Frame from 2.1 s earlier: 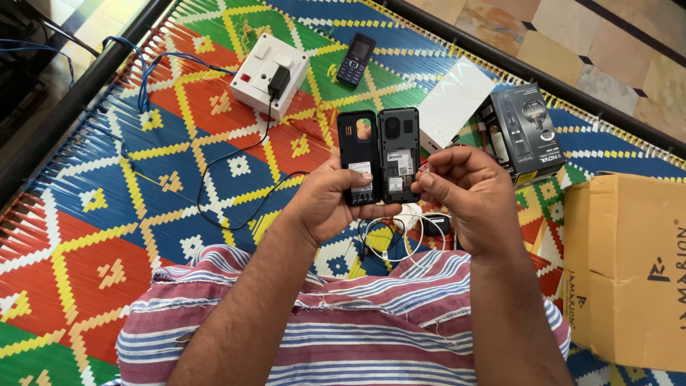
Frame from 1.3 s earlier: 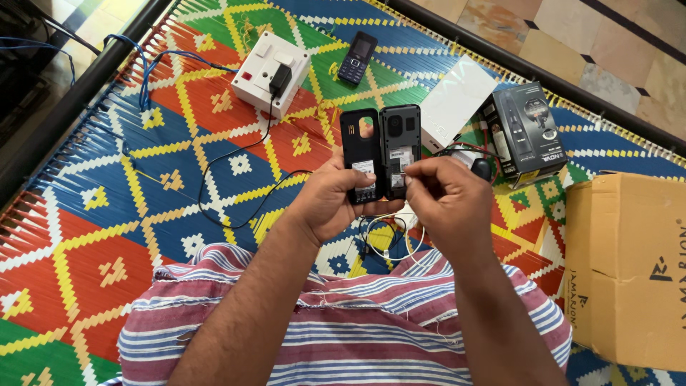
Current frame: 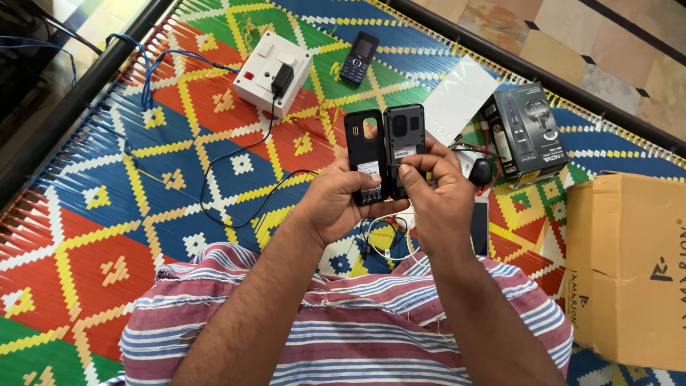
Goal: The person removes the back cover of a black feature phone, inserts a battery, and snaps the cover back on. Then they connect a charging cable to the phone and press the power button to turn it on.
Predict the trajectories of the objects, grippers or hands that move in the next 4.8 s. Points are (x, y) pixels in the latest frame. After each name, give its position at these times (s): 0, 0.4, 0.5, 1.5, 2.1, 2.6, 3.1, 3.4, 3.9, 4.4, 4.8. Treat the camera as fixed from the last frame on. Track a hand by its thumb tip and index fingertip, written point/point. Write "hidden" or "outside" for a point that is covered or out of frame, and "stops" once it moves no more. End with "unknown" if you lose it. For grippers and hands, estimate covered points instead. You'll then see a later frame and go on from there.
black feature phone body: (406, 151) (405, 151) (405, 151) (412, 156) (412, 156) (414, 158) (416, 160) (416, 159) (416, 161) (414, 159) (412, 157)
right hand: (406, 168)/(403, 166) (404, 169)/(402, 165) (405, 169)/(402, 165) (410, 167)/(421, 139) (416, 165)/(419, 140) (410, 172)/(418, 143) (413, 168)/(417, 143) (421, 167)/(420, 144) (412, 173)/(419, 145) (443, 160)/(443, 133) (404, 175)/(424, 133)

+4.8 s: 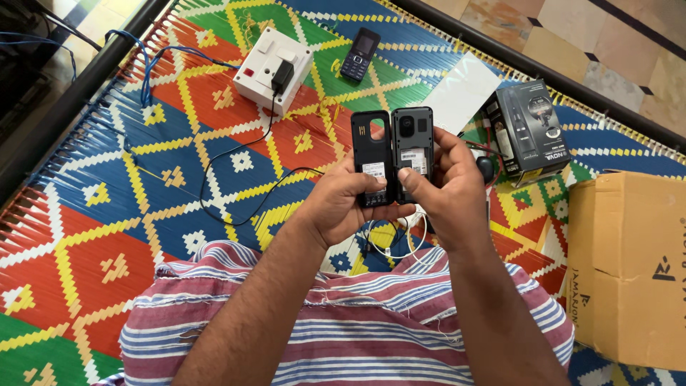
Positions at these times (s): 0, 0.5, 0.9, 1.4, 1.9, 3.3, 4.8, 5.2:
right hand: (404, 172)/(425, 130) (418, 169)/(425, 134) (416, 168)/(422, 135) (415, 170)/(422, 137) (415, 172)/(425, 133) (421, 169)/(418, 138) (409, 174)/(415, 138) (416, 171)/(414, 138)

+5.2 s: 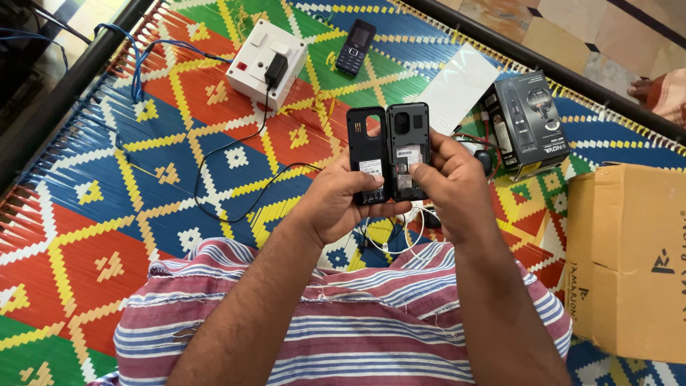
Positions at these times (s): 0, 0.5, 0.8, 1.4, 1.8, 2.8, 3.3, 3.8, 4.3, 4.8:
left hand: (378, 181)/(391, 150) (378, 180)/(389, 147) (379, 182)/(390, 147) (379, 182)/(388, 135) (379, 182)/(390, 141) (380, 184)/(391, 138) (377, 179)/(390, 148) (379, 181)/(390, 146) stops

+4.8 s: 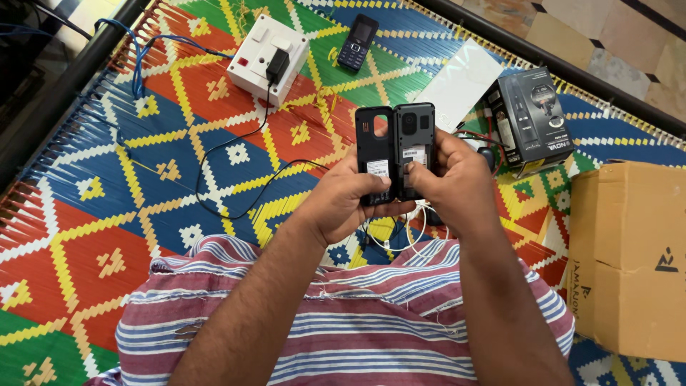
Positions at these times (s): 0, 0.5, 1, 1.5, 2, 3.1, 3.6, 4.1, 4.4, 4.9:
black feature phone body: (415, 151) (411, 149) (412, 153) (404, 151) (401, 149) (385, 128) (392, 134) stops
black phone back cover with battery: (376, 155) (372, 153) (376, 156) (367, 153) (365, 152) (346, 139) (354, 145) (356, 145) stops
small red SIM card: hidden hidden (405, 171) (398, 169) hidden hidden (455, 142) (390, 155) stops
left hand: (386, 183)/(394, 140) (385, 181)/(391, 145) (388, 183)/(392, 145) (381, 177)/(382, 142) (385, 176)/(386, 151) (372, 158)/(365, 135) (374, 165)/(385, 143) (379, 163)/(372, 137) stops
right hand: (409, 164)/(414, 128) (407, 167)/(414, 129) (405, 169)/(405, 131) (411, 168)/(401, 140) (396, 167)/(399, 134) (418, 164)/(402, 144) (458, 146)/(463, 127) (415, 173)/(398, 162) stops

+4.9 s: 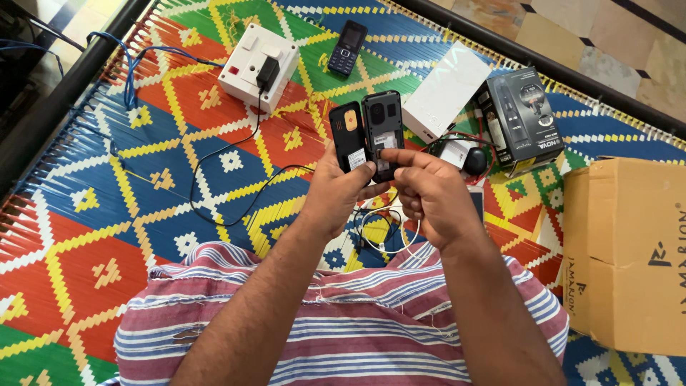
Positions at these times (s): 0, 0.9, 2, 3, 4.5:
small red SIM card: (382, 155) hidden (454, 146) (460, 134) (432, 147)
left hand: (372, 165)/(364, 137) (368, 165)/(363, 138) (373, 171)/(376, 154) (371, 169)/(378, 148) (369, 170)/(373, 147)
right hand: (402, 173)/(388, 158) (444, 164)/(431, 138) (464, 147)/(467, 128) (466, 134)/(467, 121) (440, 147)/(439, 130)

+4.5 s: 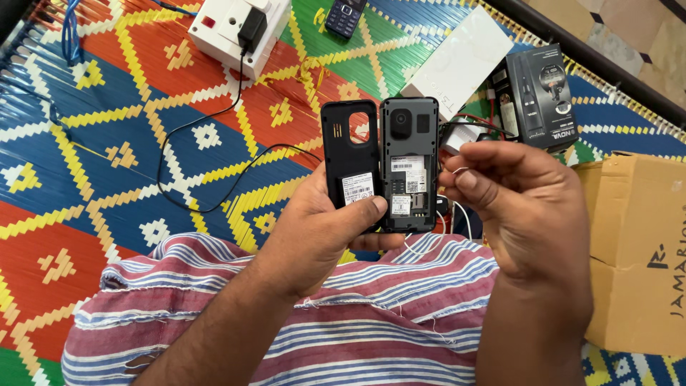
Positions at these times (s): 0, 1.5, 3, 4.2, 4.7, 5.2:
black feature phone body: (409, 164) (402, 158) (402, 159) (399, 150) stops
black phone back cover with battery: (352, 165) (351, 162) (353, 160) (345, 157) stops
small red SIM card: (460, 170) (391, 181) (388, 178) (389, 173) stops
left hand: (380, 199)/(384, 164) (378, 194)/(379, 162) (378, 191)/(380, 159) (372, 186)/(370, 153) stops
right hand: (470, 173)/(472, 150) (398, 185)/(400, 175) (397, 181)/(394, 168) (411, 228)/(393, 179) (412, 222)/(392, 175) (407, 225)/(388, 181)

